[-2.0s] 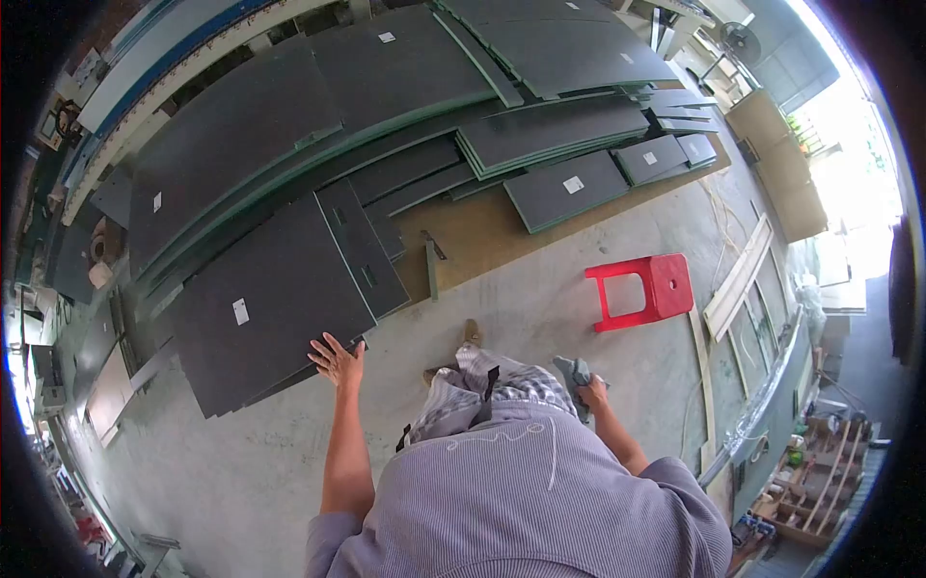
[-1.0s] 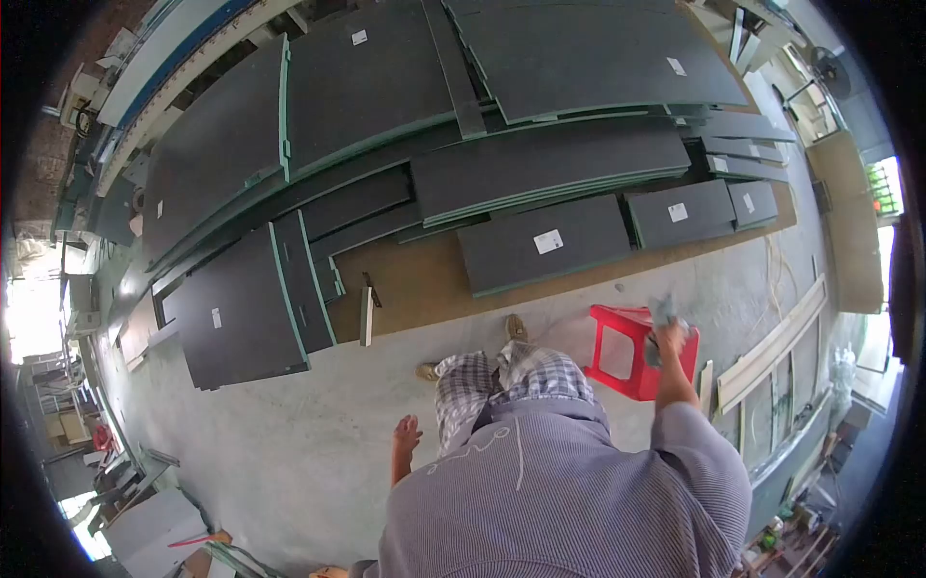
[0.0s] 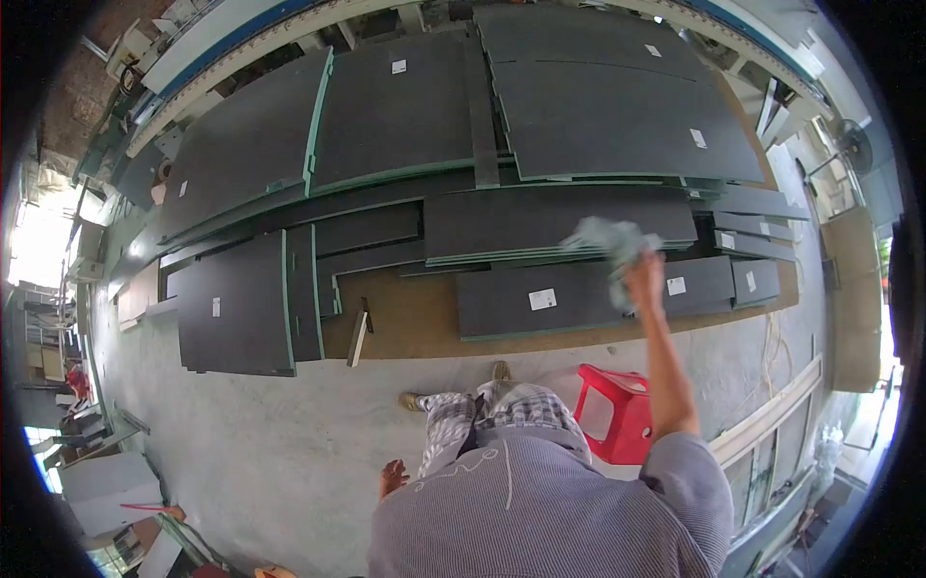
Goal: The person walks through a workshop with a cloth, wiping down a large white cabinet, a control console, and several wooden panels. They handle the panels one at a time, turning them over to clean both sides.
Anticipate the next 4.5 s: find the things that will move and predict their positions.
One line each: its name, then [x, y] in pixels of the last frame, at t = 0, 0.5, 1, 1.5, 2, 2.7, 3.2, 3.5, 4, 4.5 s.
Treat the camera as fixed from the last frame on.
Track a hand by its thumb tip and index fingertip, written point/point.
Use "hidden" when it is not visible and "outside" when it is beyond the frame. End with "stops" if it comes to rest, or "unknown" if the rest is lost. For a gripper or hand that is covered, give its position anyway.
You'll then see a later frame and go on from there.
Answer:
light blue-grey cloth: [613, 249] [534, 208] [350, 362] [307, 238] [261, 408] [229, 334] [212, 288] [175, 369] [186, 328] [135, 360]
left hand: [395, 458]/[396, 456] [390, 455]/[390, 455] [403, 477]/[401, 477] [399, 506]/[404, 509] [341, 511]/[351, 513] [330, 497]/[335, 499] [227, 487]/[234, 488] [253, 478]/[259, 481] [197, 453]/[203, 454] [176, 448]/[180, 450]
right hand: [626, 265]/[640, 244] [539, 225]/[541, 208] [365, 354]/[355, 337] [307, 241]/[313, 217] [267, 408]/[257, 391] [235, 345]/[228, 325] [213, 292]/[214, 276] [177, 369]/[176, 354] [185, 335]/[186, 318] [133, 362]/[135, 351]

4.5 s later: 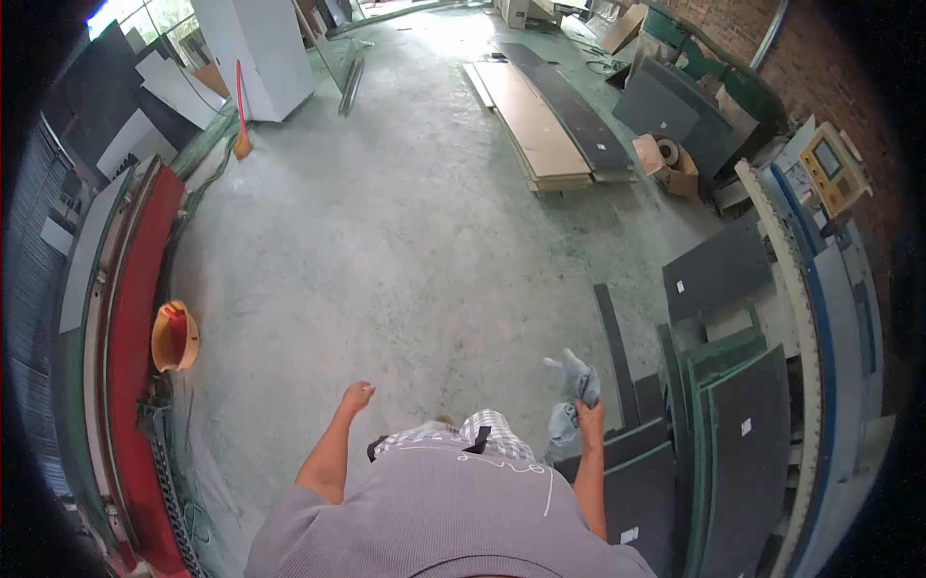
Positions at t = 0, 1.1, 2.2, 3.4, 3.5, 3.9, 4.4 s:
light blue-grey cloth: [573, 390] [545, 146] [555, 117] [531, 82] [531, 83] [547, 86] [529, 88]
left hand: [374, 392]/[368, 387] [424, 206]/[419, 214] [451, 91]/[445, 96] [462, 40]/[458, 44] [473, 37]/[470, 41] [492, 47]/[489, 50] [500, 60]/[499, 62]
right hand: [576, 400]/[588, 391] [549, 149]/[558, 150] [557, 115]/[566, 122] [530, 78]/[540, 85] [530, 80]/[541, 87] [546, 82]/[555, 89] [528, 85]/[535, 92]

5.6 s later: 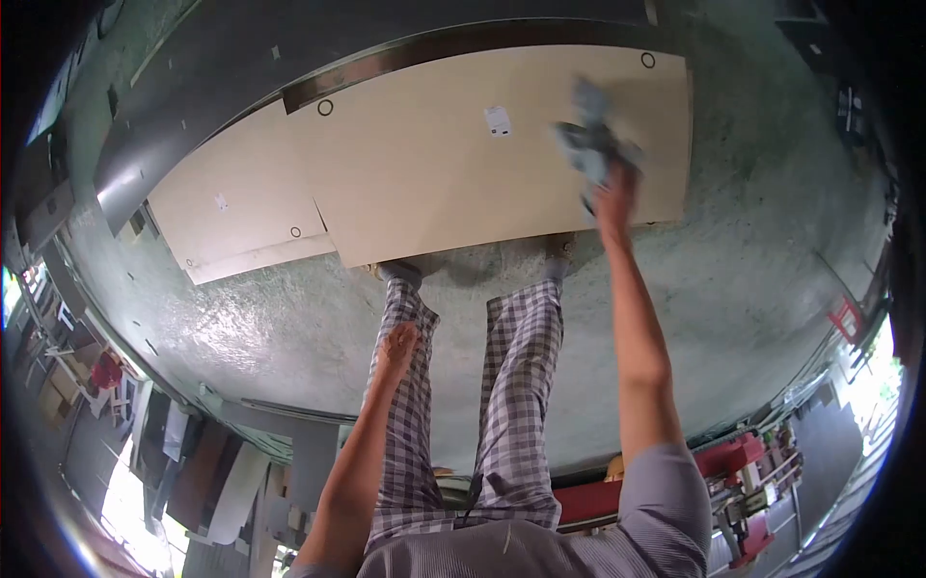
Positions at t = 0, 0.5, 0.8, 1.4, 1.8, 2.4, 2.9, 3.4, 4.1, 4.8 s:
light blue-grey cloth: [593, 144] [635, 433] [639, 375] [547, 394] [416, 478] [466, 492] [282, 474] [187, 411] [123, 388] [110, 375]
left hand: [412, 329]/[414, 326] [410, 374]/[412, 367] [339, 459]/[335, 444] [421, 520]/[427, 512] [389, 531]/[392, 520] [367, 526]/[370, 514] [337, 510]/[342, 503] [247, 487]/[252, 481] [208, 469]/[213, 466] [157, 450]/[159, 447]
right hand: [603, 184]/[613, 164] [642, 429]/[654, 416] [644, 381]/[656, 353] [583, 425]/[599, 362] [431, 495]/[423, 470] [491, 512]/[506, 491] [303, 493]/[285, 473] [203, 433]/[192, 412] [123, 394]/[114, 379] [111, 382]/[105, 370]

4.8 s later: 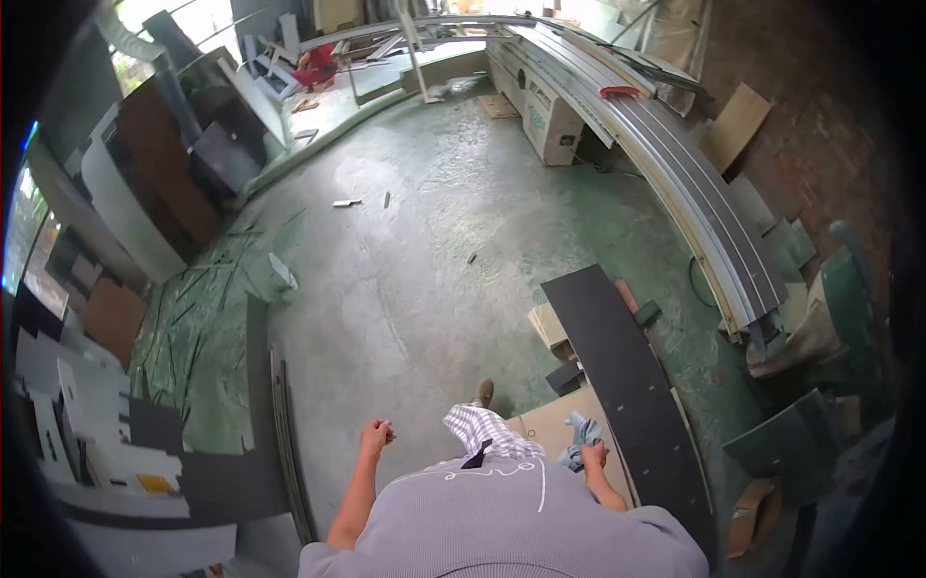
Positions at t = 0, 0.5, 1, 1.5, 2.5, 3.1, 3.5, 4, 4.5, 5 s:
light blue-grey cloth: [582, 438] [610, 356] [617, 259] [542, 241] [386, 213] [328, 296] [265, 351] [123, 467] [85, 498] hidden
left hand: [388, 422]/[390, 424] [414, 306]/[413, 313] [439, 248]/[431, 257] [416, 195]/[411, 203] [492, 326]/[493, 337] [411, 421]/[416, 420] [314, 472]/[320, 471] [324, 503]/[333, 503] unknown
right hand: [584, 448]/[597, 441] [613, 361]/[624, 361] [606, 257]/[615, 256] [503, 159]/[503, 156] [397, 205]/[383, 205] [336, 284]/[329, 282] [267, 345]/[263, 340] [113, 451]/[101, 458] unknown

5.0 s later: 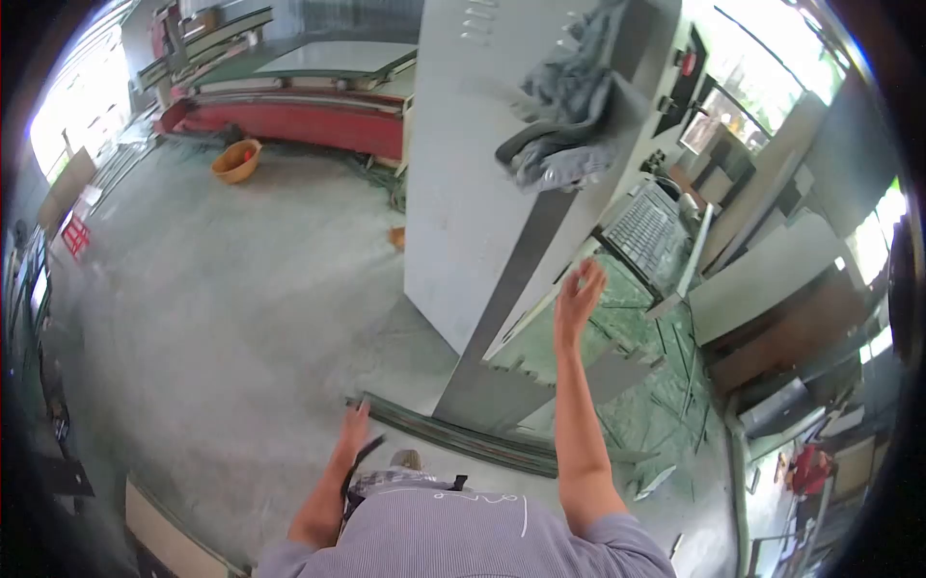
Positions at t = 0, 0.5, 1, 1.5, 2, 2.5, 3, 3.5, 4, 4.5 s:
light blue-grey cloth: [567, 113] [609, 37] [618, 80] [427, 409] [512, 436] [543, 571] [539, 565] [600, 524] [645, 438] [627, 438]
dark grey jagged L-shaped panel offcut: [489, 393] [489, 393] [489, 393] [489, 393] [489, 393] [563, 423] [584, 426] [620, 452] [610, 432] [603, 409]
left hand: [374, 430]/[366, 409] [601, 55]/[582, 46] [573, 120]/[577, 91] [422, 394]/[419, 380] [506, 429]/[507, 416] [584, 227]/[539, 188] [602, 224]/[574, 201] [624, 302]/[583, 255] [593, 320]/[542, 282] [558, 315]/[516, 301]
right hand: [570, 272]/[577, 264] [588, 180]/[608, 147] [564, 364]/[563, 350] [560, 478]/[563, 467] [532, 452]/[525, 429] [545, 570]/[553, 567] [541, 569]/[550, 564] [617, 523]/[616, 521] [664, 422]/[675, 406] [661, 410]/[659, 416]

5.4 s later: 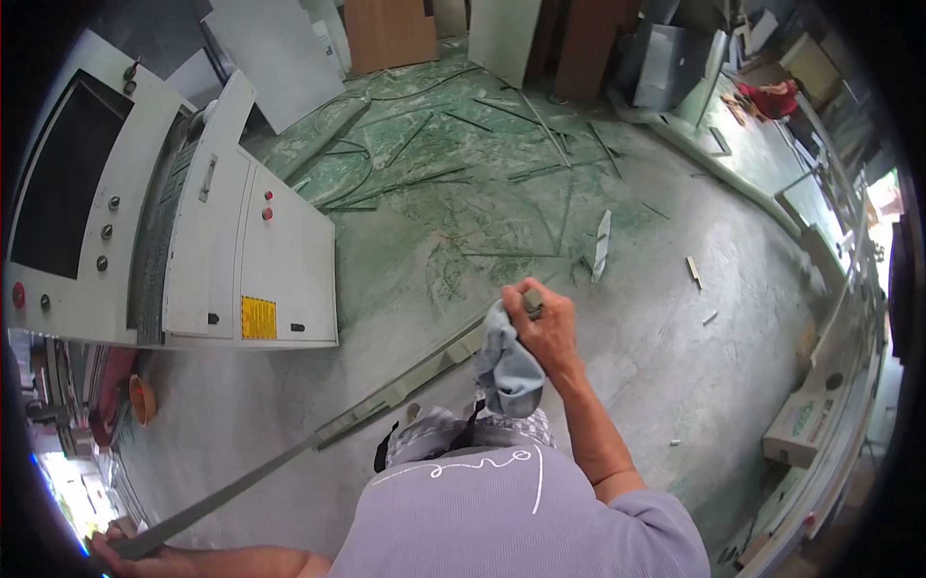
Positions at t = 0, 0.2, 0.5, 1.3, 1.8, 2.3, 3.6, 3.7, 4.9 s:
light blue-grey cloth: [508, 361] [600, 341] [673, 348] [701, 312] [653, 168] [588, 47] hidden hidden [435, 41]
dark grey jagged L-shaped panel offcut: [362, 412] [445, 379] [527, 325] [554, 133] [502, 56] [469, 1] hidden hidden outside
right hand: [505, 293]/[513, 297] [615, 266]/[614, 276] [713, 284]/[700, 293] [751, 281]/[747, 297] [679, 133]/[683, 158] [605, 24]/[613, 40] unknown

